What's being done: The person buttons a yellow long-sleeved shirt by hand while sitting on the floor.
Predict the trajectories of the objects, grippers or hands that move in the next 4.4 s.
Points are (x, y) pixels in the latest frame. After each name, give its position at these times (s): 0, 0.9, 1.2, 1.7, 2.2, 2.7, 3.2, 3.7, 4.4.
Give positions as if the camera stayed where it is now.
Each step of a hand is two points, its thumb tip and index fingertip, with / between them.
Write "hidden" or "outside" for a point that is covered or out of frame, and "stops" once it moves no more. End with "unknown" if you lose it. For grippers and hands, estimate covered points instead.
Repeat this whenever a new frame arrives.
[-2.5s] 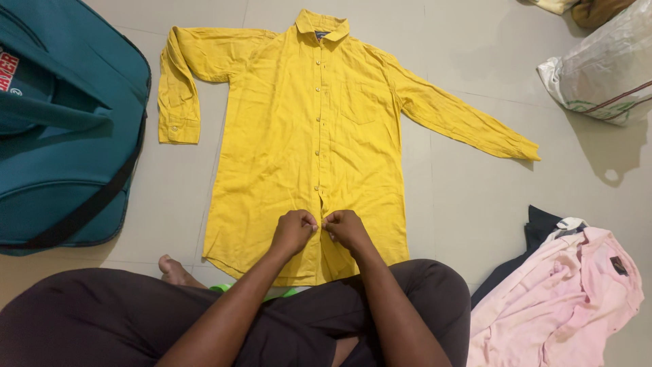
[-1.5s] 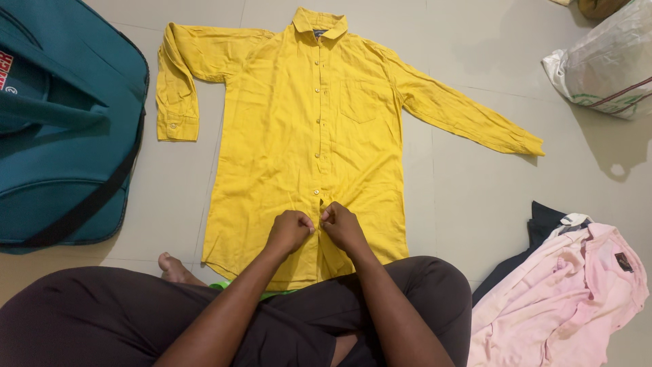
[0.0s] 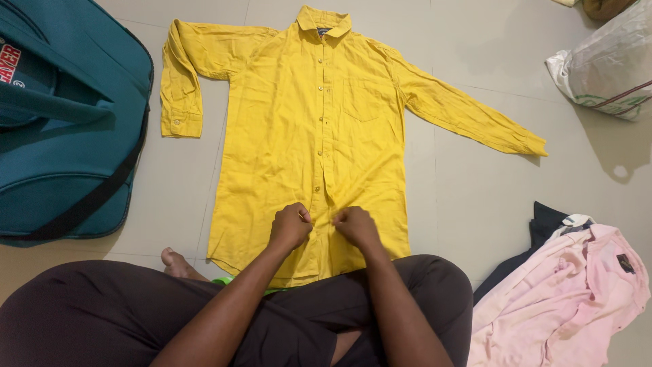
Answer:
right hand: (336, 224)/(338, 225) (329, 222)/(330, 220) (323, 223)/(325, 215) (324, 226)/(326, 225) stops

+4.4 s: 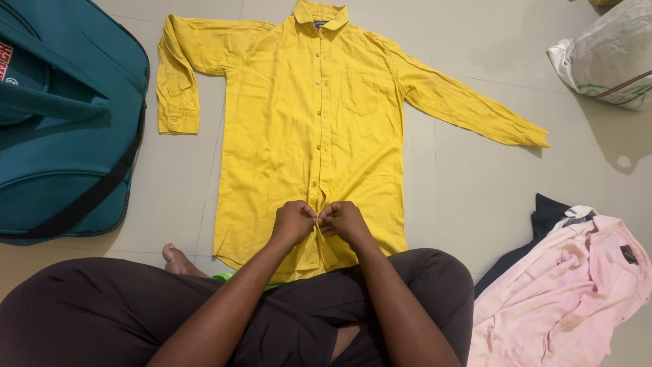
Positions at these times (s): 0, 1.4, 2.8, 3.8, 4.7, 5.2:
left hand: (316, 219)/(312, 218) (312, 214)/(308, 216) (314, 252)/(288, 199) (301, 220)/(292, 189) (311, 194)/(307, 189) (312, 192)/(307, 189)
right hand: (322, 218)/(321, 220) (320, 219)/(322, 217) (349, 212)/(379, 164) (336, 205)/(353, 197) (322, 185)/(321, 182) (323, 190)/(322, 187)

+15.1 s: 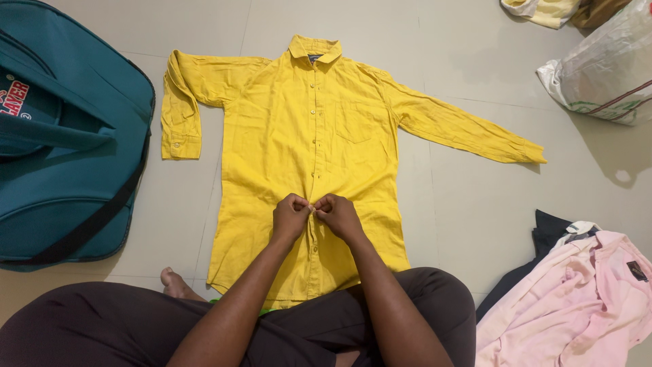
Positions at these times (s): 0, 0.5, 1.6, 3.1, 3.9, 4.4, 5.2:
left hand: (311, 206)/(306, 206) (310, 208)/(306, 205) (316, 226)/(295, 193) (306, 203)/(297, 193) (312, 200)/(312, 197) stops
right hand: (317, 212)/(319, 210) (317, 214)/(318, 208) (350, 207)/(363, 186) (328, 196)/(339, 189) (318, 205)/(329, 192) (323, 196)/(329, 190) (326, 198)/(328, 196)

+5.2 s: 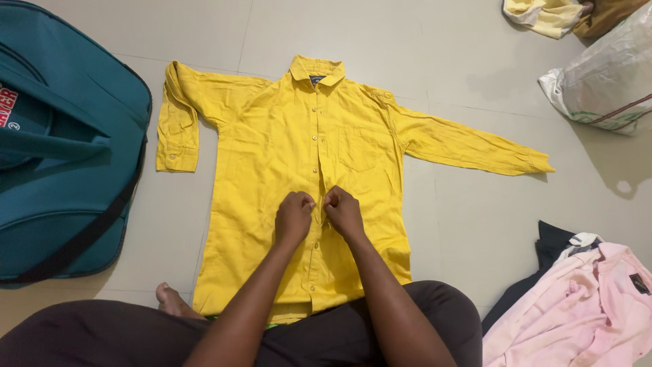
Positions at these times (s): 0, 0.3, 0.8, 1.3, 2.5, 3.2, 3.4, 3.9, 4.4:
right hand: (326, 205)/(329, 203) (323, 206)/(319, 204) (315, 208)/(317, 204) (313, 205)/(317, 208) (324, 204)/(326, 198) (326, 207)/(330, 205) (324, 205)/(326, 204) stops

